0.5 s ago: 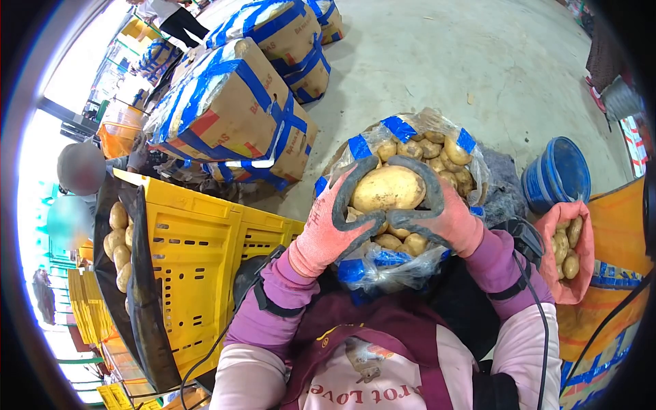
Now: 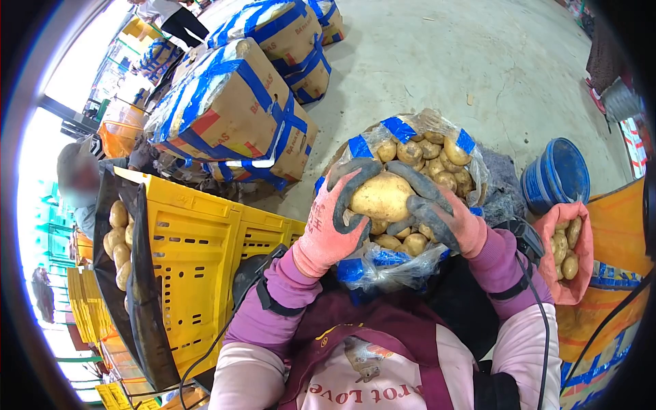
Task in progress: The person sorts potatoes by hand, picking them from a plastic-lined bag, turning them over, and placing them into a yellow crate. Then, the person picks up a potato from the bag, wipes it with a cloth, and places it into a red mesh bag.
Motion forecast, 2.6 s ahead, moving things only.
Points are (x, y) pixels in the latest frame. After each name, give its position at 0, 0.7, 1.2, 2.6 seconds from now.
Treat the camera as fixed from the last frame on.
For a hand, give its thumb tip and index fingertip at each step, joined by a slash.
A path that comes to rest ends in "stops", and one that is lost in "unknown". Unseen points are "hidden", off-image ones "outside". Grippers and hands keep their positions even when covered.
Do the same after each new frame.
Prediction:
large oval yellow potato: (382, 197) (381, 194) (150, 219) hidden
left hand: (363, 214)/(366, 166) (366, 216)/(371, 166) (136, 272)/(155, 167) (273, 171)/(277, 148)
right hand: (413, 201)/(393, 167) (418, 192)/(396, 174) (405, 185)/(397, 190) (373, 172)/(389, 159)

